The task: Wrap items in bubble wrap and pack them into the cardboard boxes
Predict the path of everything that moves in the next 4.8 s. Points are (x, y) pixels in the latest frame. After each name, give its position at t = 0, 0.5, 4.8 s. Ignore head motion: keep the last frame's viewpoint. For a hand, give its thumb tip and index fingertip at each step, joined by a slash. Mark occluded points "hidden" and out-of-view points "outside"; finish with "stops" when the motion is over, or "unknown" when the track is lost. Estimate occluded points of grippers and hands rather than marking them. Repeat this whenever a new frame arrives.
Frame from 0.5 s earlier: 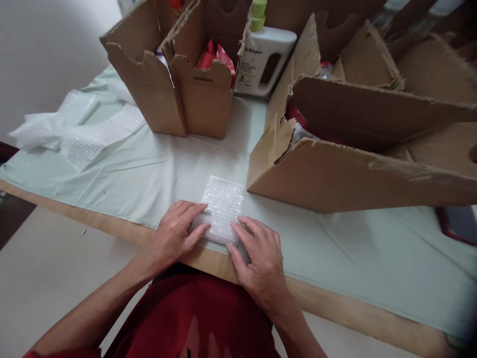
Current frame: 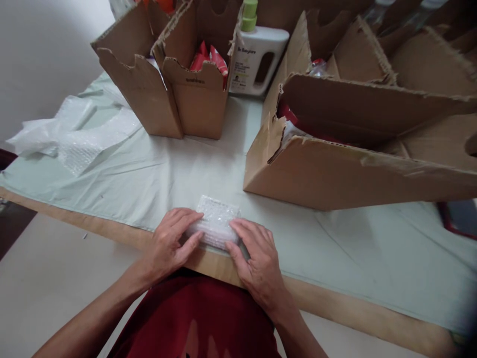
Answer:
bubble wrap strip: (216, 225) (221, 219) (246, 76)
cardboard box with maroon and white packets: (354, 149) (354, 149) (370, 230)
left hand: (200, 230)/(207, 216) (199, 230)/(201, 217) (256, 252)/(240, 192)

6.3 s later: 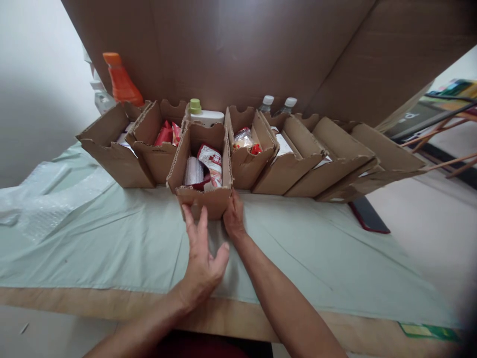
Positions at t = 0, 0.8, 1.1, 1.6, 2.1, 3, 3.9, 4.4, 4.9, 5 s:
cardboard box with maroon and white packets: (203, 174) (206, 149) (203, 128) stops
cardboard box with red snack bags: (160, 144) (160, 144) (160, 144) (160, 144) (154, 148) (228, 247) (255, 181) (238, 187) stops
bubble wrap strip: (63, 202) (63, 202) (63, 202) (63, 202) (63, 202) (63, 202) (63, 202) (63, 202) (79, 199) (110, 222)
left hand: (221, 240)/(204, 206) (219, 202)/(215, 178) (224, 226)/(227, 207) (198, 277)/(211, 262) (171, 249)/(176, 237) (170, 279)/(162, 251) (199, 239)/(189, 209) (119, 254)/(128, 239) (87, 218)/(88, 206) (95, 243)/(106, 232)
right hand: (229, 190)/(221, 188) (231, 189)/(221, 189) (230, 189)/(221, 190) (204, 193)/(203, 187) (171, 157)/(166, 157) (260, 294)/(259, 269) (258, 228)/(262, 228) unknown

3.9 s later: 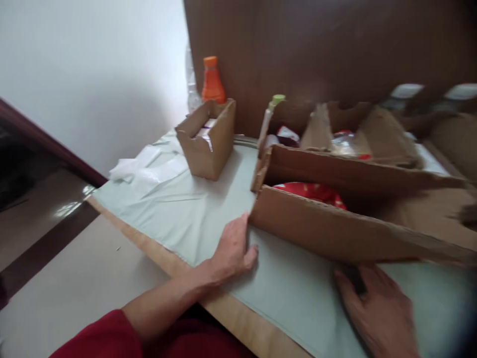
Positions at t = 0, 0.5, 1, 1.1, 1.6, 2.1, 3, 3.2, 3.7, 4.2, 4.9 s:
cardboard box with red snack bags: (358, 209) (326, 207) stops
bubble wrap strip: (162, 171) (162, 171) (166, 179) (184, 204) (253, 298) (306, 294) (288, 284) (295, 286) (280, 276) (278, 275) (230, 262)
left hand: (251, 248)/(246, 214) (181, 232)/(189, 222) (168, 196)/(170, 187) (172, 217)/(180, 211) (272, 339)/outside (247, 277)/(256, 297) (222, 278)/(232, 285) (223, 278)/(223, 281) (248, 278)/(261, 254) (219, 246)/(218, 233) (210, 192)/(213, 188)

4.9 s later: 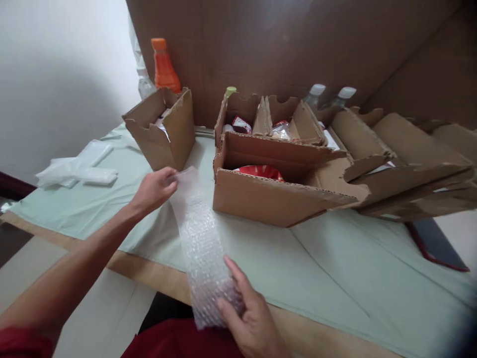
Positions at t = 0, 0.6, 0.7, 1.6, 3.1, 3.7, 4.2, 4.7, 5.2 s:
bubble wrap strip: (201, 247) (192, 231) (189, 223) (187, 216) (187, 238) (183, 245) (211, 275) (416, 129) (272, 147)
left hand: (175, 183)/(178, 179) (160, 282)/(178, 252) (168, 267)/(177, 242) (173, 256)/(177, 238) (175, 251)/(177, 237) (177, 252)/(182, 236) (208, 286)/(218, 268) (236, 192)/(252, 178) (236, 194)/(254, 190)
right hand: (225, 295)/(222, 258) (215, 264)/(205, 253) (215, 257)/(207, 242) (204, 251)/(191, 245) (197, 254)/(194, 243) (196, 255)/(192, 246) (224, 283)/(221, 273) (422, 160)/(439, 145) (295, 190)/(299, 198)

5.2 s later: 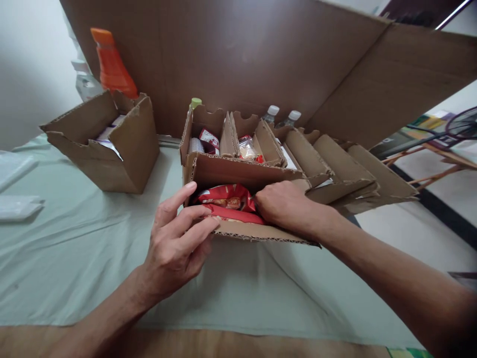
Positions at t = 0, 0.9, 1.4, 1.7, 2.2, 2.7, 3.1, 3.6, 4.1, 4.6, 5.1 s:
cardboard box with red snack bags: (242, 201) (211, 247) (281, 288) (135, 243) (122, 225) (110, 222) (132, 205) (158, 151) (158, 148) stops
bubble wrap strip: (259, 156) (158, 128) stops
left hand: (206, 226)/(225, 223) (169, 277)/(166, 251) (209, 297)/(180, 225) (99, 301)/(83, 269) (143, 322)/(83, 305) (142, 317)/(93, 295) (147, 295)/(110, 265) (175, 212)/(163, 179) (178, 204)/(168, 182) (159, 196)/(145, 172) (130, 188)/(115, 162)
right hand: (262, 205)/(266, 215) (257, 271)/(264, 228) unknown

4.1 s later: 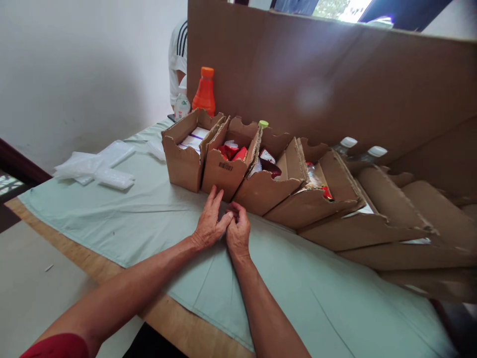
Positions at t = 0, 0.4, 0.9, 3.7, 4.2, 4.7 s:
folded bubble wrap piece: (116, 179) (116, 179) (116, 179) (116, 179) (118, 177) (176, 233)
left hand: (229, 213)/(224, 190) (214, 201)/(208, 178) (200, 188)/(197, 166) (226, 251)/(233, 228) (119, 184)/(123, 177) (167, 226)/(168, 228)

